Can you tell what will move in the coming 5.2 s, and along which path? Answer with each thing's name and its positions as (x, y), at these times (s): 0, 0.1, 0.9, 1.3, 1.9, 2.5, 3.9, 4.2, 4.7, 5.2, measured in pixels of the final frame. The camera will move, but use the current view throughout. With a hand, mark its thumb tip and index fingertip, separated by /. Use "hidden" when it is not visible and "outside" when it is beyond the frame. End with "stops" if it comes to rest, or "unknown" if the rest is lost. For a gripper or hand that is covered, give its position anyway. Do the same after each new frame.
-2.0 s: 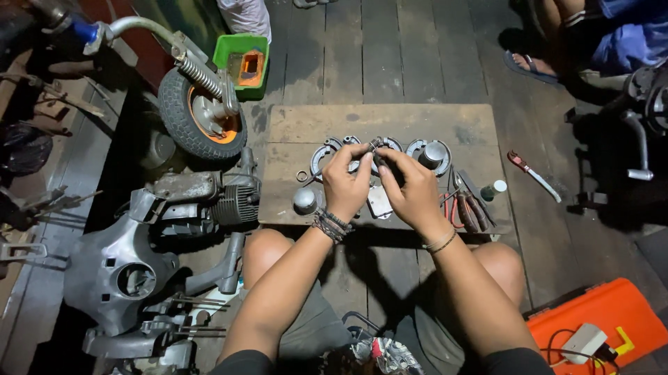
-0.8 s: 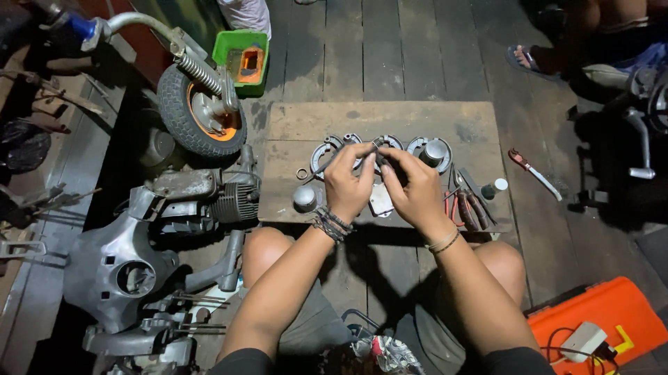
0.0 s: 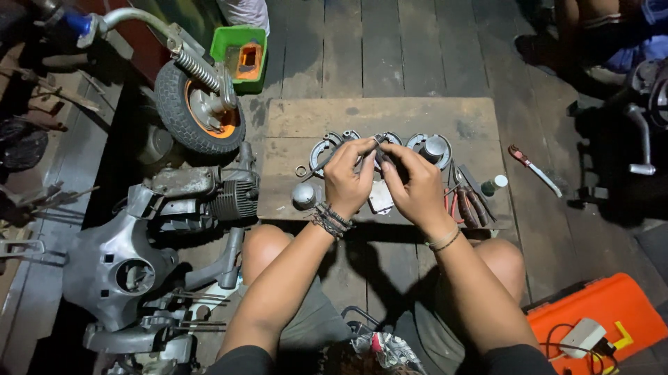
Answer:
dark brake shoe assembly with spring: (380, 155) (380, 157) (383, 158) (382, 157) (386, 161) (391, 160) (393, 162) (397, 163) (388, 163) (385, 162)
left hand: (372, 150)/(374, 147) (375, 153)/(376, 149) (375, 152)/(377, 148) (376, 153)/(378, 149) (374, 153)/(376, 149) (382, 160)/(386, 153) (380, 156)/(386, 152) (388, 163)/(393, 158) (377, 159)/(372, 148) (373, 159)/(363, 144)
right hand: (386, 163)/(381, 147) (387, 162)/(383, 147) (390, 164)/(385, 149) (390, 163)/(384, 148) (387, 165)/(390, 145) (393, 167)/(398, 151) (394, 168)/(399, 152) (396, 166)/(400, 142) (387, 171)/(396, 153) (384, 170)/(391, 155)

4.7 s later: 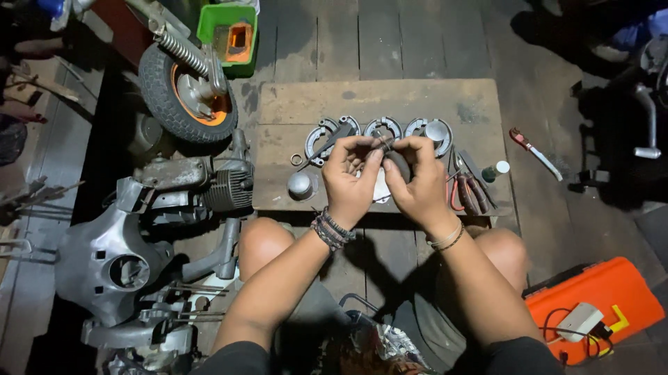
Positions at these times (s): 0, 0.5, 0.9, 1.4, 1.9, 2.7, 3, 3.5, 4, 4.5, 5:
left hand: (377, 150)/(371, 139) (372, 150)/(361, 134) (372, 148)/(365, 134) (371, 148)/(362, 136) (368, 146)/(362, 138) (368, 147)/(360, 138) (365, 144)/(355, 134) (372, 149)/(365, 140) (365, 142)/(358, 133) (361, 141)/(354, 132) (369, 147)/(361, 136)

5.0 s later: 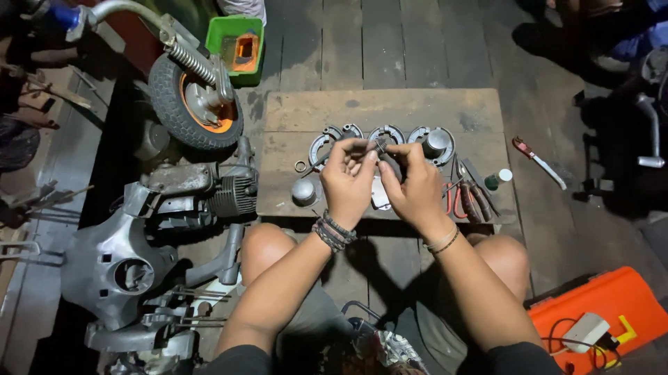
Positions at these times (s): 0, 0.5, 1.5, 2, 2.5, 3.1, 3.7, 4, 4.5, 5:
left hand: (372, 153)/(364, 143) (376, 154)/(372, 145) (371, 151)/(363, 140) (370, 152)/(361, 143) (368, 151)/(356, 137) (366, 148)/(351, 135) (373, 153)/(356, 137) (366, 149)/(348, 137) (373, 155)/(362, 144) (369, 149)/(363, 143)

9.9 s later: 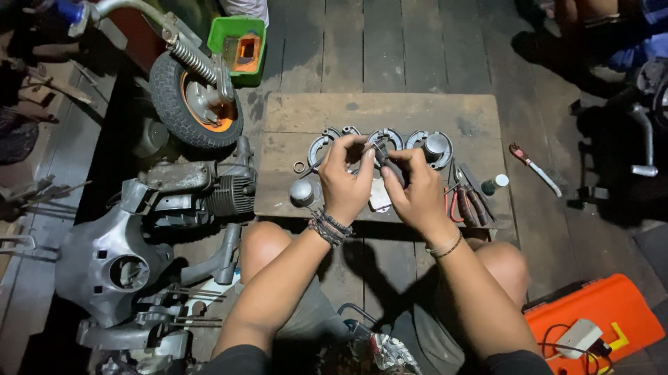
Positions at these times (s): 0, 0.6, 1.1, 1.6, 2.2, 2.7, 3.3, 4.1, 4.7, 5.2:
left hand: (368, 150)/(363, 141) (370, 150)/(365, 141) (368, 149)/(363, 139) (374, 154)/(370, 145) (371, 150)/(368, 143) (376, 154)/(374, 147) (375, 157)/(366, 143) (369, 149)/(362, 143) (368, 152)/(359, 139) (360, 145)/(349, 131)
right hand: (387, 169)/(393, 154) (388, 168)/(394, 154) (386, 170)/(392, 155) (388, 167)/(394, 153) (388, 168)/(394, 154) (389, 167)/(394, 152) (387, 166)/(386, 153) (383, 169)/(396, 156) (383, 169)/(382, 158) (383, 170)/(380, 156)

